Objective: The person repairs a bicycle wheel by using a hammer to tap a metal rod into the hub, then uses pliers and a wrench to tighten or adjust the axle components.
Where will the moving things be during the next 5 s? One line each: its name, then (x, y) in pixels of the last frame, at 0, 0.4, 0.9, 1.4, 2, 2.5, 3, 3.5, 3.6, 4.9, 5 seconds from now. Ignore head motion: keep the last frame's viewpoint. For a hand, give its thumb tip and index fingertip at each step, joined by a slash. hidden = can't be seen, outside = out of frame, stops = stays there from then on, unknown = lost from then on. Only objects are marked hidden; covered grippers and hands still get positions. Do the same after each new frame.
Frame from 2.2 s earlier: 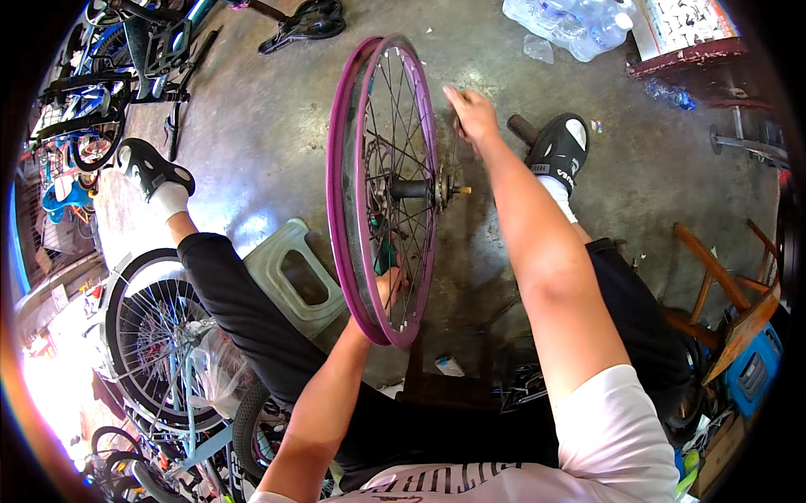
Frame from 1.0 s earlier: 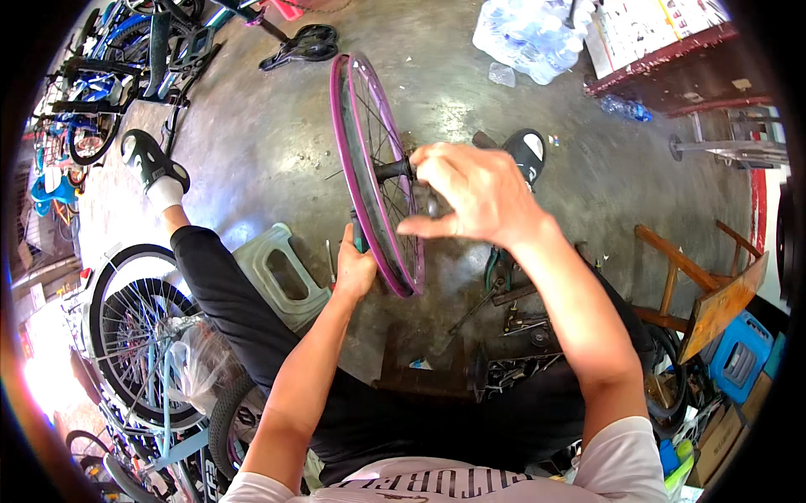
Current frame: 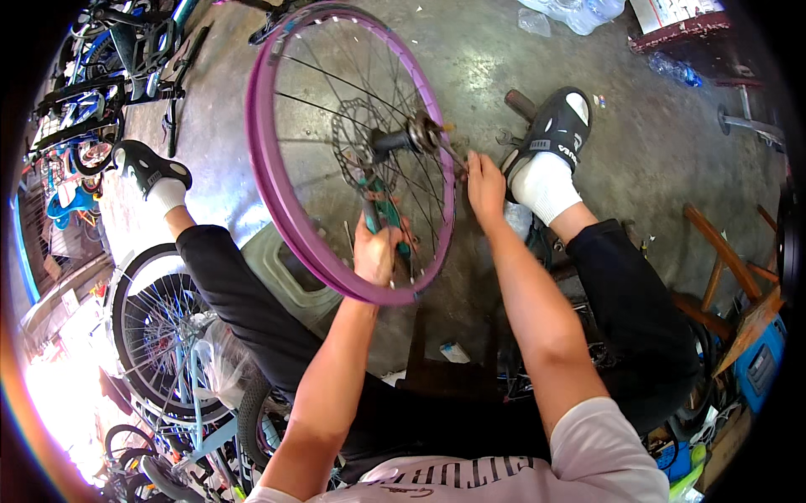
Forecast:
purple-rimmed bicycle wheel: (360, 148) (403, 136) (424, 134) (416, 132) (417, 126) (422, 128) (405, 132) (381, 130) (379, 130) (393, 124) (398, 124)
green-handled pliers: (380, 207) (387, 198) (394, 187) (391, 191) (388, 187) (390, 188) (383, 209) (383, 188) (381, 187) (378, 197) (380, 189)
silver combination wrench: (453, 156) (470, 191) (489, 159) (463, 55) (561, 115) (514, 139) (559, 109) (496, 180) (485, 185) (474, 191) (477, 194)
left hand: (399, 234)/(394, 199) (414, 215)/(408, 191) (416, 212)/(407, 198) (410, 217)/(404, 201) (406, 221)/(398, 187) (408, 223)/(398, 187) (409, 217)/(399, 193) (401, 211)/(393, 187) (400, 213)/(392, 188) (401, 218)/(394, 183) (405, 214)/(399, 183)
right hand: (471, 150)/(471, 166) (474, 232)/(476, 240) (467, 184)/(486, 131) outside (559, 27)/(567, 58) (481, 104)/(481, 117) (571, 76)/(557, 104) (497, 204)/(507, 199) (480, 210)/(494, 203) (474, 230)/(474, 212) (473, 228)/(475, 208)

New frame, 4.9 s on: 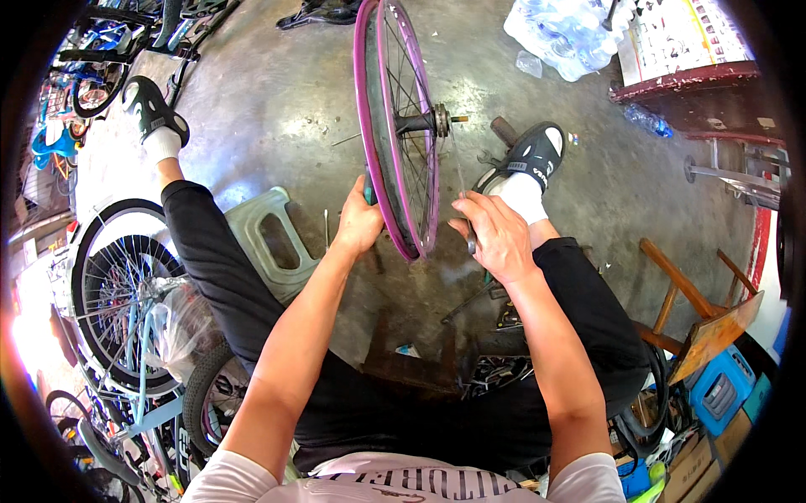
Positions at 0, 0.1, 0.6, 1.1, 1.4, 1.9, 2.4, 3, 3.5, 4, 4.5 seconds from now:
purple-rimmed bicycle wheel: (397, 126) (402, 126) (420, 131) (408, 146) (391, 134) (414, 121) (452, 136) (440, 124) (430, 135) (439, 132) (427, 134)
green-handled pliers: (369, 187) (373, 180) (380, 176) (382, 188) (383, 195) (390, 179) (397, 163) (390, 161) (385, 167) (386, 163) (382, 171)
silver combination wrench: (462, 186) (466, 187) (490, 96) (472, 113) (459, 130) (455, 172) (487, 186) (479, 164) (491, 110) (534, 133) (497, 197)
left hand: (387, 209)/(385, 178) (391, 205)/(390, 179) (387, 202)/(382, 184) (384, 202)/(385, 199) (392, 210)/(389, 182) (394, 177)/(399, 172) (401, 189)/(395, 172) (394, 192)/(388, 177) (396, 191)/(386, 175) (388, 192)/(382, 174) (385, 202)/(386, 180)
right hand: (456, 221)/(461, 201) (457, 218)/(464, 196) (484, 71)/(491, 81) (477, 70)/(476, 82) (469, 107)/(460, 110) (452, 197)/(453, 202) (466, 228)/(490, 196) (465, 206)/(478, 163) (504, 61)/(499, 65) (589, 59)/(566, 65) (480, 136)/(481, 147)

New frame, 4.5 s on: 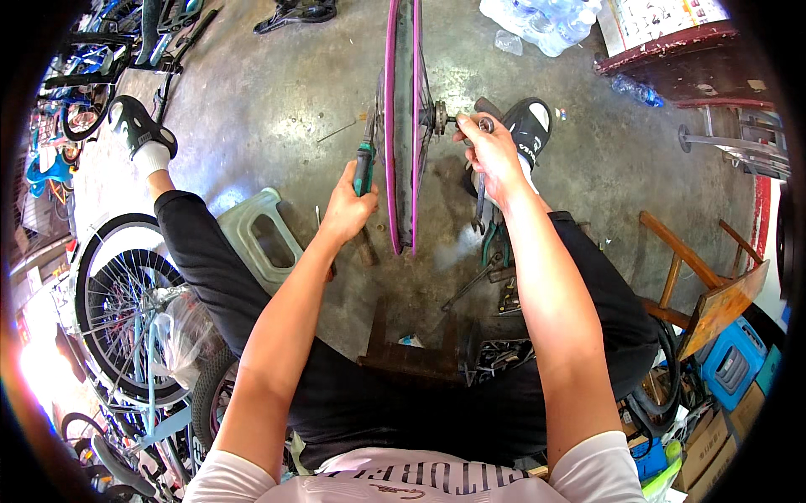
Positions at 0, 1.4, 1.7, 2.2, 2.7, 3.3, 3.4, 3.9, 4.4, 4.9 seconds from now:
purple-rimmed bicycle wheel: (405, 119) (383, 119) (348, 132) (336, 135) (334, 136) (361, 137) (371, 136) (420, 134) (417, 132) (417, 148)
green-handled pliers: (365, 161) (347, 184) (336, 189) (332, 187) (334, 186) (352, 192) (363, 194) (380, 172) (376, 174) (372, 191)
silver combination wrench: (482, 176) (476, 195) (490, 185) (435, 142) (426, 133) (430, 166) (433, 170) (456, 203) (456, 186) (465, 85)
left hand: (371, 192)/(370, 170) (367, 192)/(365, 178) (346, 210)/(347, 190) (344, 208)/(345, 189) (344, 210)/(345, 191) (361, 212)/(364, 183) (369, 209)/(369, 185) (393, 198)/(384, 184) (383, 205)/(379, 187) (378, 221)/(376, 206)
right hand: (459, 116)/(461, 127) (488, 253)/(506, 202) (489, 199)/(460, 204) (448, 144)/(458, 166) (432, 130)/(445, 152) (439, 164)/(432, 198) (443, 169)/(429, 203) (438, 259)/(451, 220) (456, 240)/(446, 213) (475, 20)/(470, 14)

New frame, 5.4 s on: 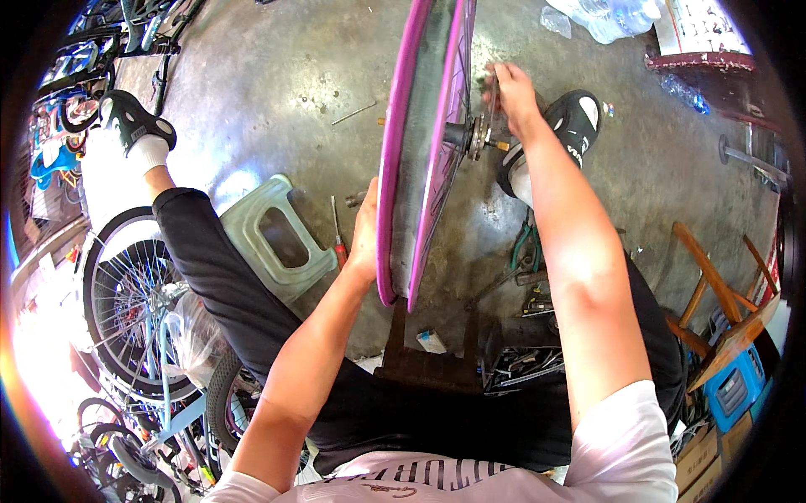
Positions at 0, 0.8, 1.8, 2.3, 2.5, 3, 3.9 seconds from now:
purple-rimmed bicycle wheel: (426, 133) (451, 97) (430, 102) (432, 104) (437, 104) (407, 96) (404, 94)
green-handled pliers: (397, 168) (402, 140) (387, 154) (392, 154) (392, 153) (366, 177) hidden
silver combination wrench: (491, 107) (481, 187) (505, 153) (541, 109) (540, 109) (495, 141) (475, 156)
left hand: (397, 213)/(402, 184) (416, 169)/(408, 158) (418, 178)/(405, 161) (405, 189)/(401, 162) (404, 190)/(400, 165) (397, 186)/(389, 160) (393, 185)/(391, 149)
right hand: (495, 64)/(483, 67) (463, 230)/(463, 261) (513, 111)/(507, 127) (508, 102)/(509, 111) (514, 104)/(506, 119) (487, 171)/(492, 175) (465, 192)/(478, 175)

